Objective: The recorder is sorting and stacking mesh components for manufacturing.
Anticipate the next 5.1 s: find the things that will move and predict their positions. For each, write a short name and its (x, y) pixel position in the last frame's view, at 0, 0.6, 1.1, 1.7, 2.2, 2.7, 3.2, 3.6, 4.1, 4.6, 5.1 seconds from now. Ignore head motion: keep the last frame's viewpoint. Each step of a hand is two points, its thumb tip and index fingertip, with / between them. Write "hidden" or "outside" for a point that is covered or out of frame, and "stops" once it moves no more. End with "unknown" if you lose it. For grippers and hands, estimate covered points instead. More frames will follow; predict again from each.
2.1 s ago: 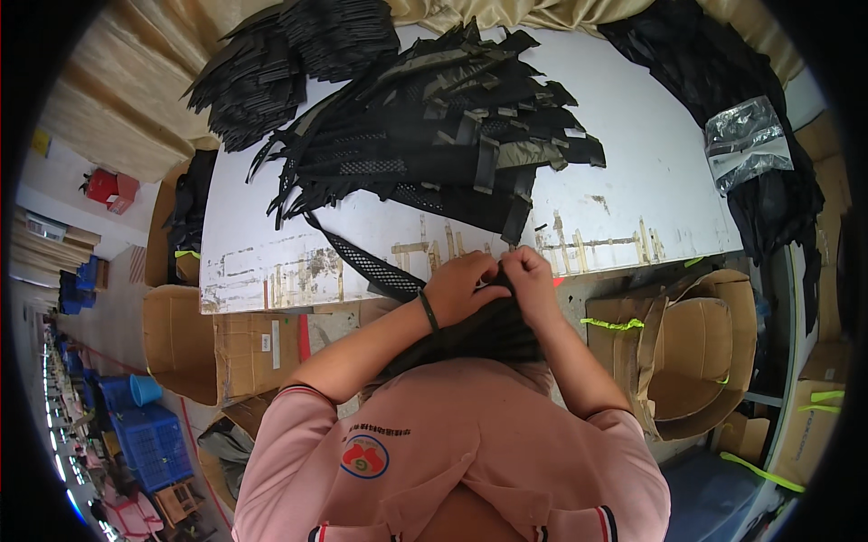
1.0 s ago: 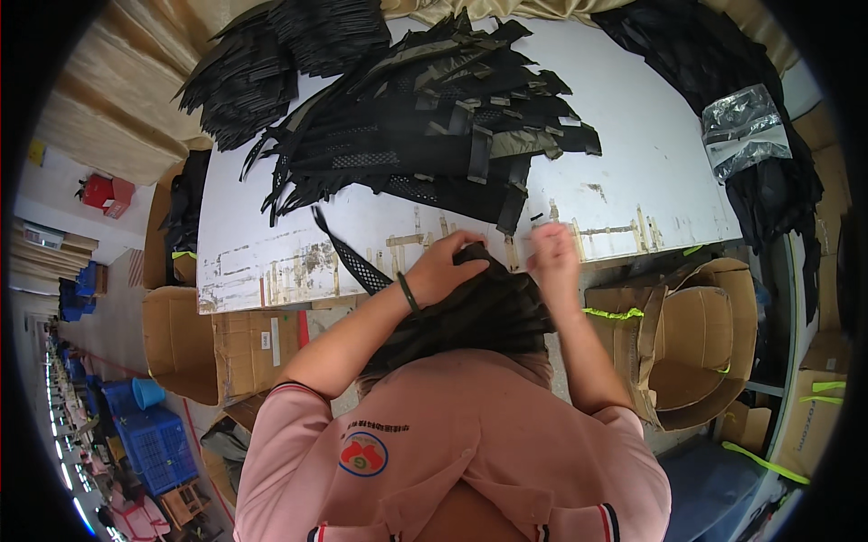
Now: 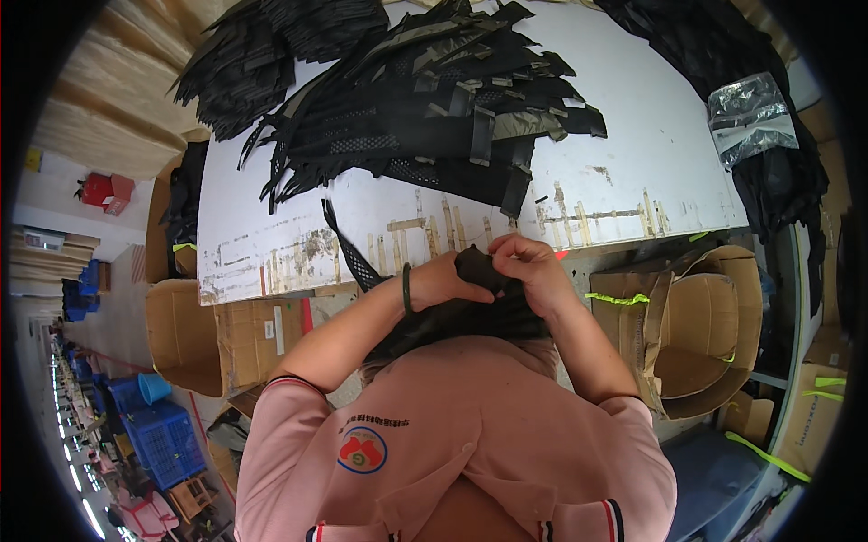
black and olive mesh strip: (441, 294) (452, 283) (453, 317) (448, 320) (448, 320) (448, 320) (448, 320) (448, 320) hidden hidden hidden
black and olive mesh strip: (411, 141) (411, 141) (411, 141) (416, 196) (426, 229) (428, 249) (422, 242) (411, 258) (443, 285) (452, 320) (455, 323)
black and olive mesh strip: hidden hidden hidden (372, 128) (372, 128) (372, 128) (372, 128) (372, 128) (372, 128) (357, 133) (430, 238)
left hand: (490, 295)/(499, 276) (466, 302)/(459, 293) (419, 322)/(399, 313) (469, 199)/(468, 187) (475, 226)/(463, 222) (479, 243)/(468, 240) (467, 222)/(475, 218) (469, 226)/(467, 231) (421, 305)/(412, 295) (404, 155)/(417, 130) (485, 225)/(470, 218)
right hand: (497, 264)/(501, 264) (516, 242)/(523, 244) (546, 292)/(560, 287) (489, 186)/(500, 188) (491, 211)/(488, 204) (497, 218)/(498, 229) (489, 248)/(477, 239) (514, 209)/(522, 206) (537, 269)/(548, 266) (532, 325)/(546, 316) (498, 226)/(502, 204)

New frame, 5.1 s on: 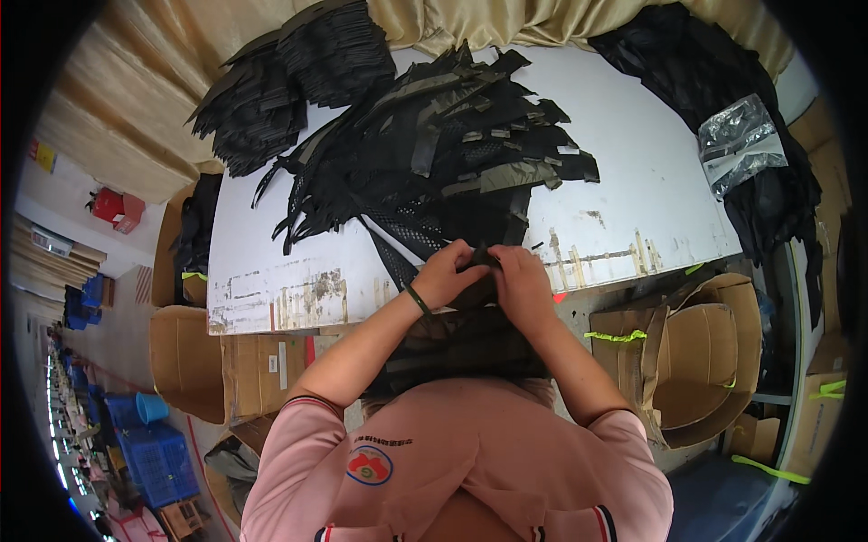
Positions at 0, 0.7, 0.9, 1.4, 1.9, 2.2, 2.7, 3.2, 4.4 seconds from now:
black and olive mesh strip: (431, 287) (435, 297) (436, 300) (436, 304) (438, 311) (433, 311) (437, 316) (435, 318) (429, 340)
left hand: (483, 273)/(469, 267) (479, 284)/(475, 277) (476, 287)/(473, 282) (475, 273)/(482, 268) (480, 274)/(479, 278) (472, 264)/(473, 273) (474, 270)/(478, 278) (474, 272)/(479, 283) (463, 336)/(480, 323)
right hand: (495, 274)/(498, 254) (496, 246)/(499, 247) (494, 253)/(500, 264) (496, 294)/(483, 290) (503, 271)/(510, 267) (490, 279)/(498, 272) (509, 268)/(513, 259) (489, 303)/(498, 288) (542, 260)/(540, 262)

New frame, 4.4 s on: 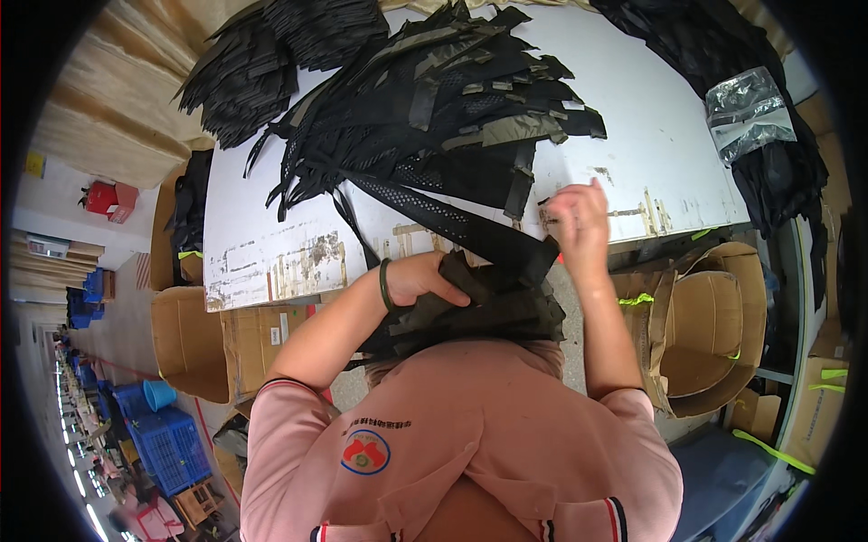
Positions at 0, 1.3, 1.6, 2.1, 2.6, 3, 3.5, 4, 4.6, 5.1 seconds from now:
black and olive mesh strip: (434, 298) (451, 299) (458, 326) (459, 327) (459, 327) (459, 327) (459, 327) (459, 327) (459, 327) hidden
black and olive mesh strip: (454, 224) (454, 224) (454, 224) (457, 252) (448, 277) (445, 286) (444, 275) (445, 279) (443, 277) (454, 319)
left hand: (469, 294)/(487, 280) (450, 318)/(442, 312) (426, 345)/(411, 339) (499, 256)/(501, 246) (496, 264)/(485, 255) (496, 271)/(489, 263) (486, 258)/(498, 248) (486, 259)/(500, 253) (489, 238)/(489, 256) (419, 340)/(399, 332)
right hand: (552, 214)/(550, 215) (511, 268)/(523, 267) (547, 293)/(558, 296) (520, 257)/(533, 250) (517, 249)/(510, 241) (520, 234)/(524, 239) (517, 269)/(500, 258) (515, 275)/(515, 266) (541, 229)/(540, 223) (542, 287)/(549, 284)

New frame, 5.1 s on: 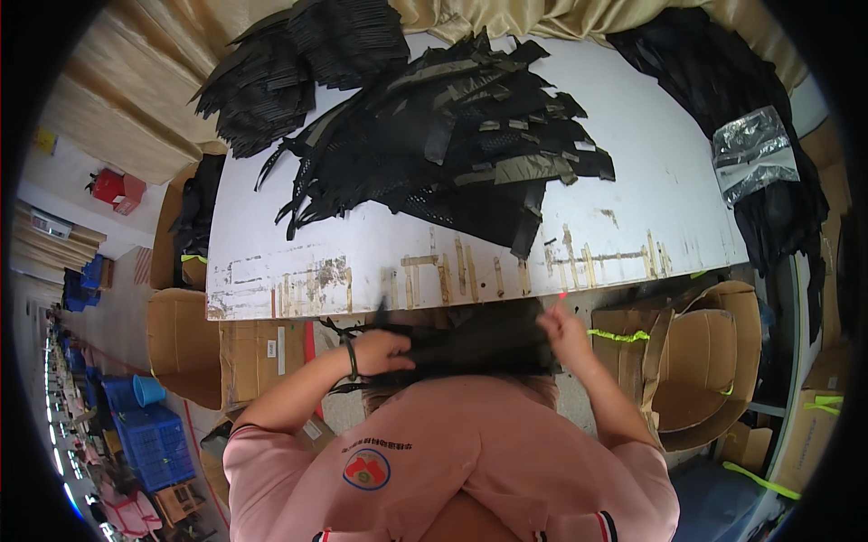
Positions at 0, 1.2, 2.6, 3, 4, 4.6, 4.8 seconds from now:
black and olive mesh strip: (454, 351) (437, 343) stops
loose pile of mesh strips: (441, 140) (461, 114) (439, 165) (449, 166) (422, 155) (414, 151) (406, 144)
left hand: (418, 369)/(399, 360) (428, 57)/(420, 52) (359, 101)/(349, 102) (399, 105)/(383, 85) (418, 98)/(421, 86) (442, 223)/(443, 185) (450, 217)/(451, 184)
right hand: (541, 324)/(548, 321) (502, 214)/(509, 182) (428, 289)/(434, 241) (428, 290)/(432, 241) (471, 268)/(474, 246) (460, 270)/(457, 229) (476, 250)/(474, 213)

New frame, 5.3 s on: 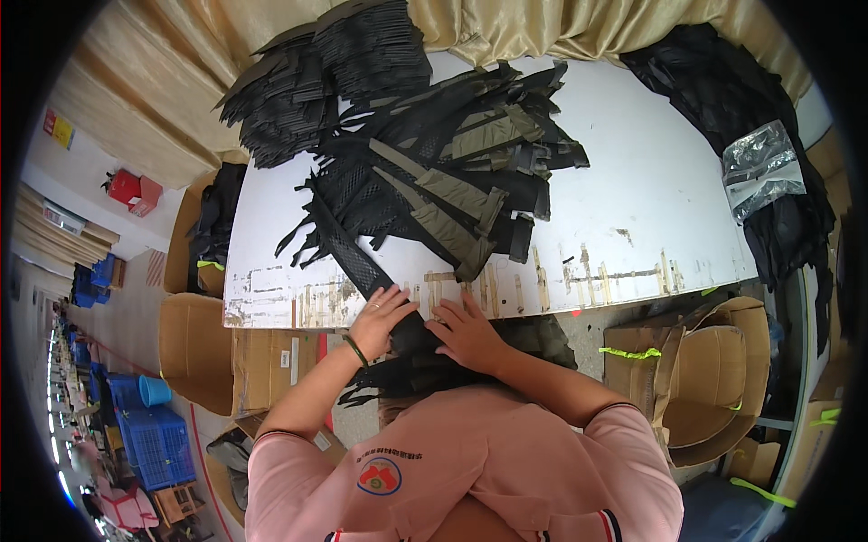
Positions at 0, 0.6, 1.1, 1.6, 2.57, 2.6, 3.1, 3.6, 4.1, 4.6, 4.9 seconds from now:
black and olive mesh strip: (380, 291) (443, 317) (466, 353) (457, 352) (421, 351) (421, 347) (472, 339) (465, 365) (476, 375) stops
black and olive mesh strip: (437, 228) (437, 228) (437, 228) (437, 228) (437, 228) (437, 228) (437, 228) (443, 230) (480, 257) (487, 272) (462, 328)
left hand: (394, 330)/(418, 305) (493, 295)/(486, 288) (515, 322)/(507, 309) (517, 309)/(507, 298) (504, 299)/(502, 289) (494, 293)/(490, 288) (437, 364)/(432, 351) (451, 268)/(456, 259) (506, 309)/(503, 302) (510, 318)/(521, 297) (522, 301)/(518, 291)
right hand: (447, 346)/(433, 325) (498, 296)/(497, 275) (529, 278)/(533, 281) (529, 281)/(530, 292) (552, 278)/(555, 271) (549, 272)/(551, 263) (556, 321)/(561, 325) (545, 370)/(558, 366) (522, 287)/(532, 270) (567, 296)/(567, 273) (550, 315)/(552, 295)

